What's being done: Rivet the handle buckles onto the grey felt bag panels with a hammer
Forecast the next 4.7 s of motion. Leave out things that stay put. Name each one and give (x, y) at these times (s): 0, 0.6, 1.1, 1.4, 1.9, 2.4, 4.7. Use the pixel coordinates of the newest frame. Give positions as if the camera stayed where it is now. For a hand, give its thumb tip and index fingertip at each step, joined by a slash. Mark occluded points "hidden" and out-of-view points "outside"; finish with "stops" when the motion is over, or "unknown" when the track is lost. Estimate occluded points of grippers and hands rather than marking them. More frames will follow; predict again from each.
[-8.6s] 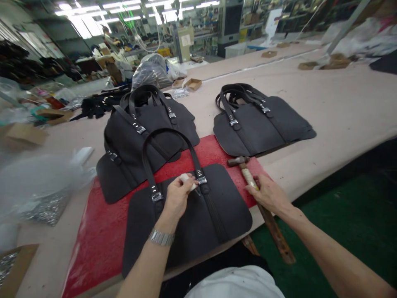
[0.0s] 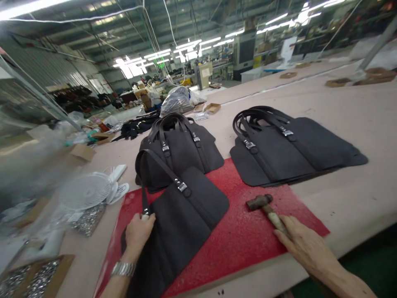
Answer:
wooden-handled hammer: hidden (290, 259) (287, 255) (288, 254) (231, 198) (237, 205) hidden
small white rivet setter: (145, 218) (160, 221) (200, 193) (215, 200) (209, 196) (207, 195) (159, 225)
grey felt bag panel with handle: (177, 228) (195, 242) stops
left hand: (152, 211)/(144, 218) (173, 213)/(165, 215) (204, 193)/(202, 190) (217, 200)/(214, 195) (214, 199)/(212, 196) (212, 200)/(212, 197) (165, 231)/(163, 223)

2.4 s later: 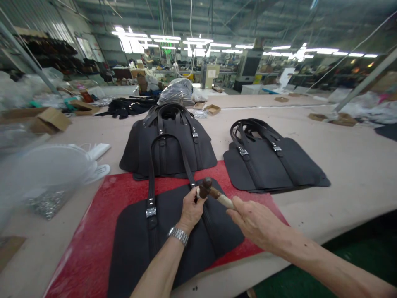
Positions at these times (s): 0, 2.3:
small white rivet setter: (198, 192) (144, 216)
left hand: (204, 197)/(203, 194) (151, 223)/(149, 215)

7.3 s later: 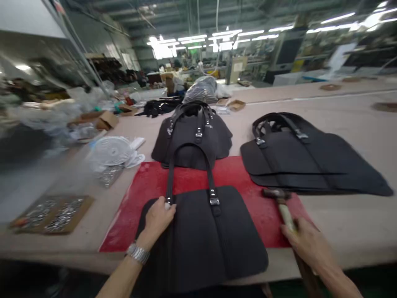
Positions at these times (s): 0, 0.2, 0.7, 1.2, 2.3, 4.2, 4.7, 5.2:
wooden-handled hammer: (293, 232) (300, 253) (291, 258) (291, 256) (267, 218) (282, 249) (238, 202) (259, 206)
small white rivet setter: (167, 205) (176, 198) (211, 192) (215, 192) (226, 201) (167, 200) (175, 205) (176, 205)
left hand: (175, 203)/(169, 204) (181, 199)/(174, 200) (220, 194)/(215, 190) (223, 195)/(218, 191) (234, 207)/(230, 203) (169, 200)/(170, 197) (180, 210)/(179, 202) (179, 210)/(179, 202)
right hand: (288, 227)/(298, 233) (283, 227)/(287, 229) (277, 226)/(277, 226) (279, 224)/(274, 222) (283, 229)/(292, 236) (268, 225)/(269, 223) (220, 206)/(230, 213) unknown

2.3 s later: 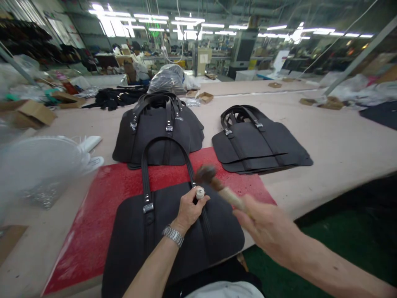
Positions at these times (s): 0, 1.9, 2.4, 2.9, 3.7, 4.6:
wooden-handled hammer: (236, 201) (248, 222) (210, 193) (228, 192) (249, 190) (256, 199)
small white rivet setter: (200, 193) (135, 207) (145, 210) (146, 210) (147, 207) (153, 206)
grey felt bag panel with handle: (174, 233) (174, 233) (174, 233) (174, 233) (174, 233) (184, 225)
left hand: (207, 197)/(204, 194) (137, 206)/(138, 203) (152, 214)/(150, 206) (151, 214)/(150, 206) (155, 210)/(152, 203) (158, 191)/(147, 194)
right hand: (249, 209)/(255, 212) (237, 205)/(238, 203) (193, 201)/(204, 206) unknown

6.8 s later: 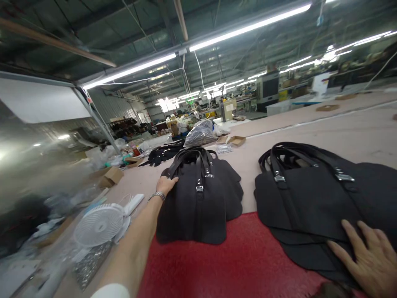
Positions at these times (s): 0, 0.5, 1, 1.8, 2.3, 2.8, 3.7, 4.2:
wooden-handled hammer: (329, 291) (329, 291) outside outside outside outside outside hidden
small white rivet setter: hidden hidden (164, 291) outside outside outside outside outside
grey felt bag panel with handle: (191, 211) (172, 290) outside outside stops
left hand: (177, 178)/(169, 181) (162, 220)/(152, 223) (173, 287)/(161, 287) outside outside outside outside outside

